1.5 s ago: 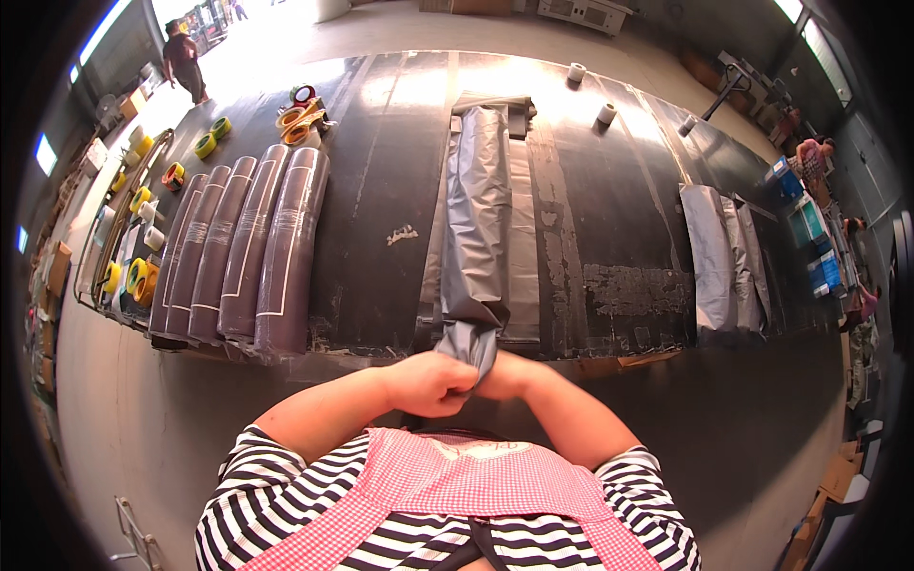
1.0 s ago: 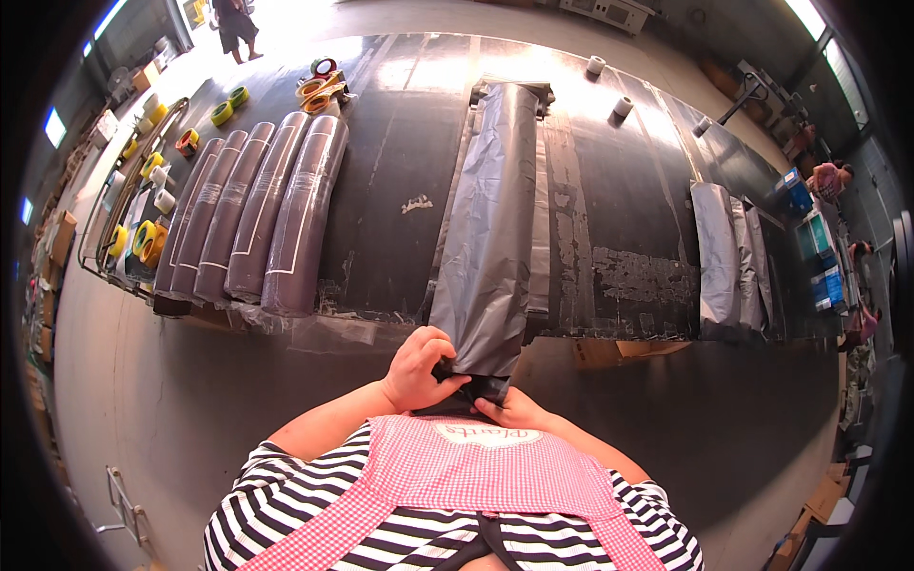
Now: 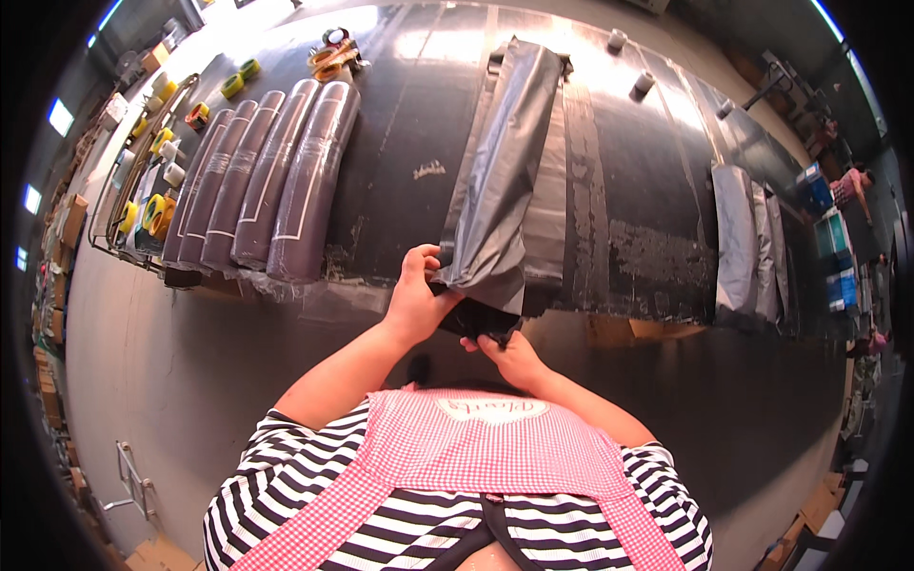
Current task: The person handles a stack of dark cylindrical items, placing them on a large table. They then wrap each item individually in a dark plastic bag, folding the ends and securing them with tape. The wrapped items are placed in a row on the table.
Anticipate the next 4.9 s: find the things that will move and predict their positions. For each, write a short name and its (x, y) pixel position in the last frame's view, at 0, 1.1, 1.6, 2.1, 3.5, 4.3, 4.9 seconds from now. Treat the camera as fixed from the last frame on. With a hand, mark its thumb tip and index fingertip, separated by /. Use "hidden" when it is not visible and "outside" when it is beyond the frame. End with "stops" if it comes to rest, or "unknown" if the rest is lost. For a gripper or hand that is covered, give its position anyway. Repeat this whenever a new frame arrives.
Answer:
gray plastic mailing bag: (503, 178) (500, 215) (502, 193) (498, 178) (490, 191) (625, 228) (713, 225)
left hand: (457, 285)/(440, 259) (424, 359)/(420, 362) (424, 246)/(432, 236) (457, 217)/(470, 220) (464, 206)/(457, 201) (442, 230)/(451, 196) (326, 241)/(276, 202)
right hand: (478, 336)/(468, 339) (508, 362)/(504, 364) (529, 274)/(528, 265) (523, 264)/(514, 251) (537, 218)/(555, 211) (650, 264)/(640, 253) (704, 255)/(729, 227)

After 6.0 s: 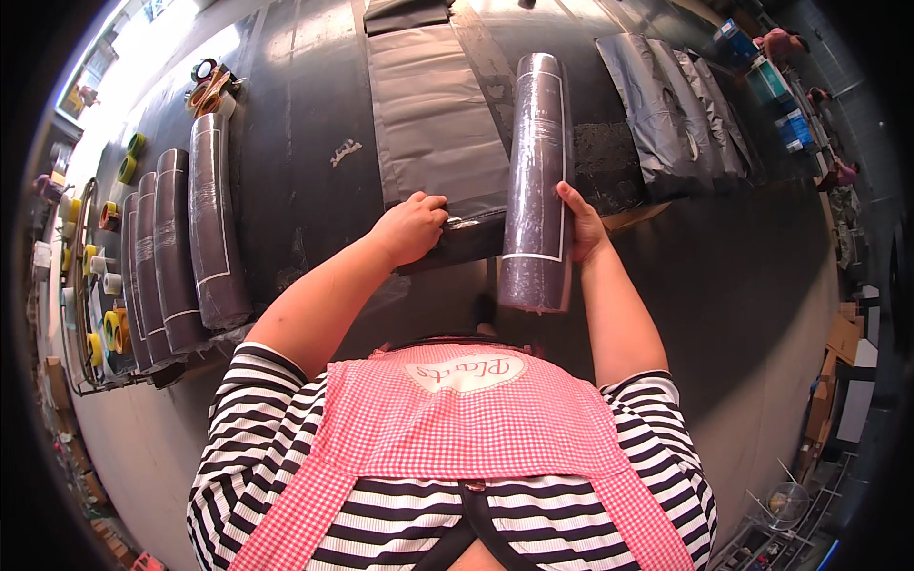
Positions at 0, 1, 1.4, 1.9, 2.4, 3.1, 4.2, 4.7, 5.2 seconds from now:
dark shrink-wrapped rolled mat: (538, 178) (489, 273) (457, 209) (453, 202) hidden hidden hidden hidden hidden
gray plastic mailing bag: (433, 128) (425, 101) (418, 62) (419, 59) (446, 147) (434, 110) (424, 189) (425, 173) (427, 144)
left hand: (437, 234)/(443, 217) (425, 176)/(428, 176) (402, 100)/(401, 97) (403, 115)/(405, 110) (453, 323)/(454, 317) (437, 273)/(431, 268) (476, 324)/(478, 311) (330, 327)/(329, 311) (386, 208)/(389, 205)
right hand: (561, 185)/(539, 189) (527, 373)/(549, 298) (463, 264)/(495, 208) (469, 124)/(469, 121) (505, 306)/(492, 299) (441, 206)/(426, 205) (488, 320)/(486, 324) (512, 259)/(516, 243) (474, 204)/(461, 201)

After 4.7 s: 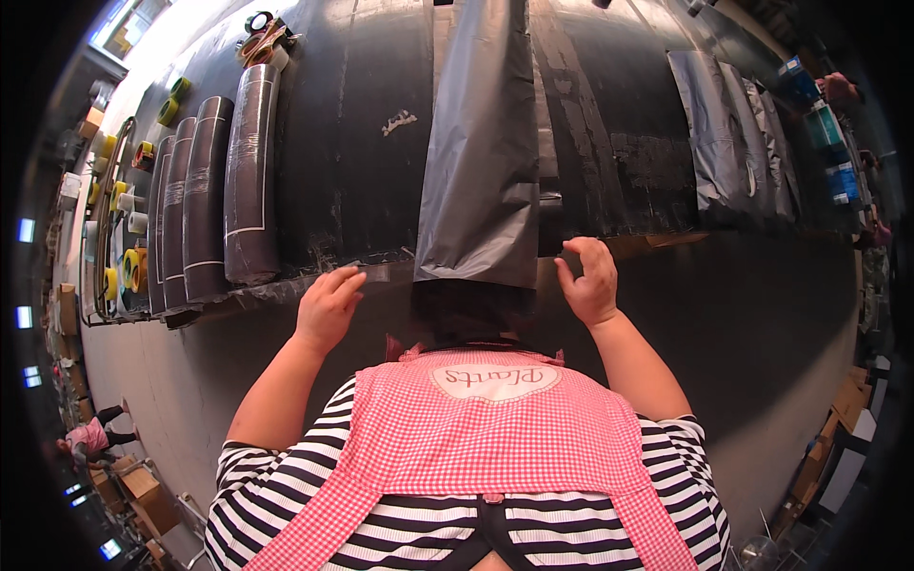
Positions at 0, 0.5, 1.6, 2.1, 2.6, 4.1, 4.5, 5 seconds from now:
gray plastic mailing bag: (481, 157) (489, 128) (481, 148) (512, 126) (656, 115) (655, 125) stops
dark shrink-wrapped rolled mat: (250, 171) (250, 171) (250, 171) (250, 171) (254, 167) (552, 264) (542, 265) (496, 210)
gray plastic mailing bag: (548, 150) (548, 150) (548, 150) (548, 150) (548, 150) (484, 84) (486, 79) (472, 42)
left hand: (356, 298)/(357, 282) (435, 187)/(439, 184) (444, 163)/(442, 182) (496, 163)/(484, 136) (263, 207)/(221, 194) (471, 175)/(471, 173) (470, 138)/(471, 138) (448, 87)/(453, 76)
right hand: (556, 262)/(564, 247) (528, 198)/(515, 193) (518, 169)/(530, 184) (535, 136)/(528, 136) (672, 151)/(684, 120) (602, 375)/(577, 299) (574, 353)/(567, 282) (545, 163)/(555, 156)

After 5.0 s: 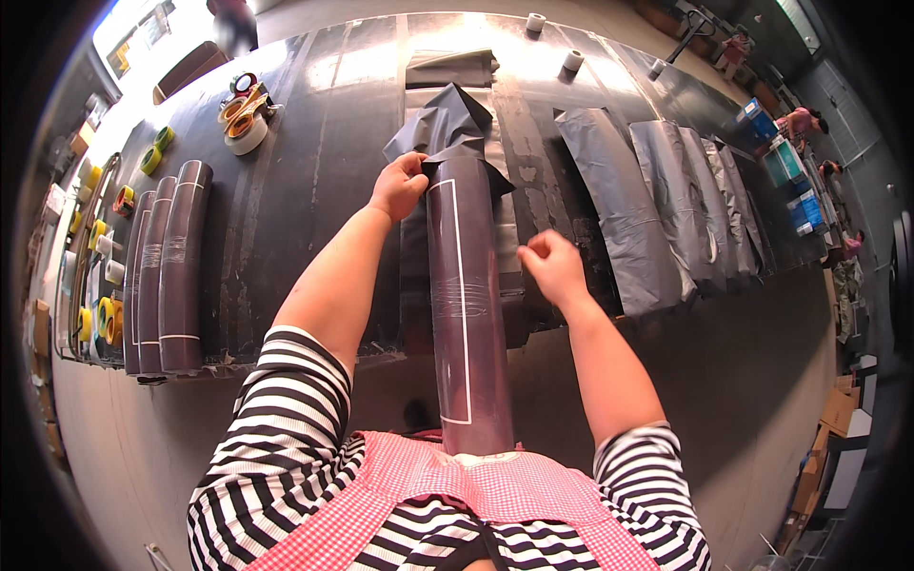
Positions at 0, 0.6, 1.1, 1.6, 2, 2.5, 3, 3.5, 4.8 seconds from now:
dark shrink-wrapped rolled mat: (467, 300) (499, 275) (487, 278) (480, 356) hidden hidden hidden hidden hidden
gray plastic mailing bag: (450, 131) (504, 106) (506, 112) (481, 193) (478, 189) (465, 203) (447, 271) (447, 286) (464, 212)
left hand: (425, 178)/(430, 166) (448, 187)/(443, 172) (475, 151)/(477, 148) (439, 351)/(444, 350) (457, 355)/(461, 351) (445, 339)/(445, 335) (403, 386)/(395, 380) (484, 420)/(489, 405) (425, 266)/(435, 265)
right hand: (515, 256)/(525, 248) (543, 196)/(544, 201) (527, 178)/(527, 164) (508, 385)/(501, 375) (465, 382)/(464, 376) (467, 289)/(454, 280) (485, 392)/(477, 389) (493, 410)/(488, 411) (503, 287)/(495, 276)

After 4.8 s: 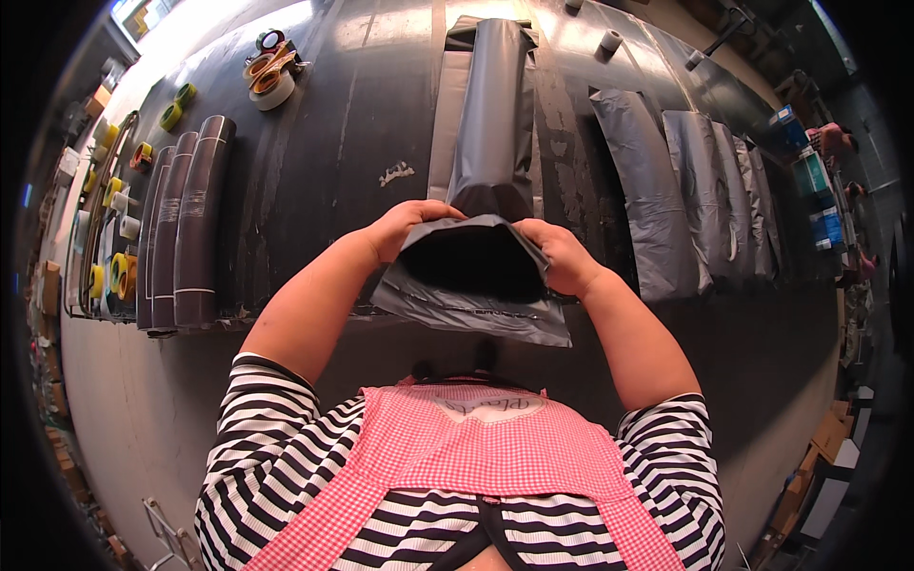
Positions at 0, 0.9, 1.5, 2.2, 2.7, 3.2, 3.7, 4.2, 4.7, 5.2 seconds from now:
gray plastic mailing bag: (490, 178) (487, 202) (478, 214) (484, 209) (579, 185) (595, 182) (608, 190) stops
dark shrink-wrapped rolled mat: (199, 218) (199, 218) (199, 218) (199, 218) (199, 218) (189, 221) (235, 207) (302, 209) (564, 327) (511, 337)
gray plastic mailing bag: (443, 150) (443, 150) (443, 150) (443, 150) (443, 150) (443, 150) (443, 150) (443, 150) (472, 174) (490, 153)
left hand: (445, 229)/(455, 228) (433, 203)/(444, 204) (434, 216)/(428, 209) (469, 314)/(457, 229) (558, 303)/(576, 242) (212, 269)/(172, 260) (243, 270)/(208, 238) (270, 301)/(308, 244) (461, 237)/(466, 230) (467, 214)/(468, 214)
right hand: (522, 255)/(515, 244) (535, 234)/(526, 234) (518, 234)/(525, 249) (484, 266)/(518, 228) (596, 234)/(606, 197) (604, 258)/(612, 190) (454, 262)/(463, 204) (349, 243)/(381, 217) (583, 399)/(552, 361) (516, 442)/(556, 369)

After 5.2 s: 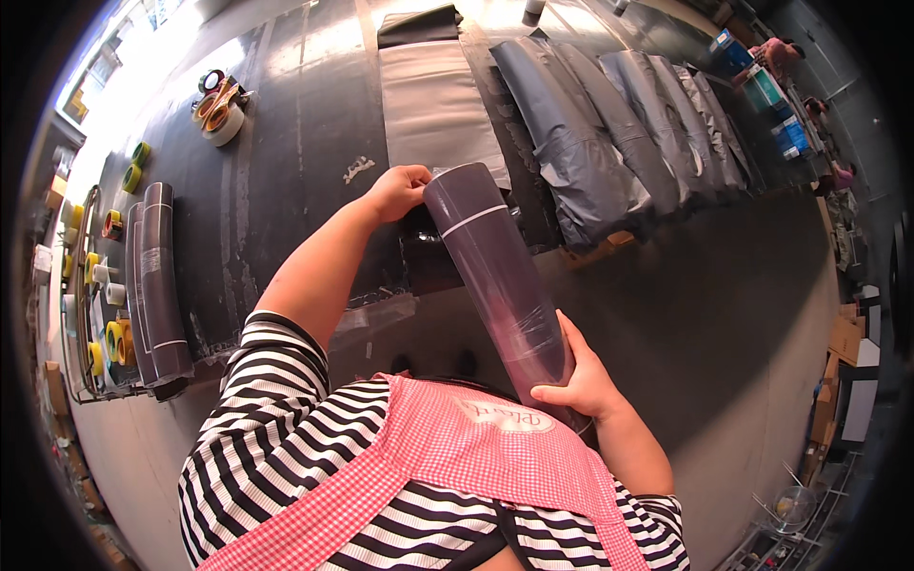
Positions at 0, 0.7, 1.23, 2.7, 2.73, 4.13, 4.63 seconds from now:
dark shrink-wrapped rolled mat: (503, 293) (440, 227) (432, 227) hidden hidden hidden hidden
gray plastic mailing bag: (440, 128) (423, 87) (422, 108) (427, 243) (427, 244) (436, 223) (432, 204)
left hand: (432, 193)/(434, 193) (397, 124)/(402, 119) (395, 179)/(394, 178) (412, 358)/(405, 344) (412, 357)/(401, 338) (322, 355)/(316, 336) (386, 260)/(383, 244)
right hand: (536, 394)/(555, 315) (461, 269)/(486, 238) (475, 208)/(473, 201) (500, 348)/(498, 332) (501, 347)/(499, 333) (529, 283)/(522, 273) (483, 236)/(478, 234)

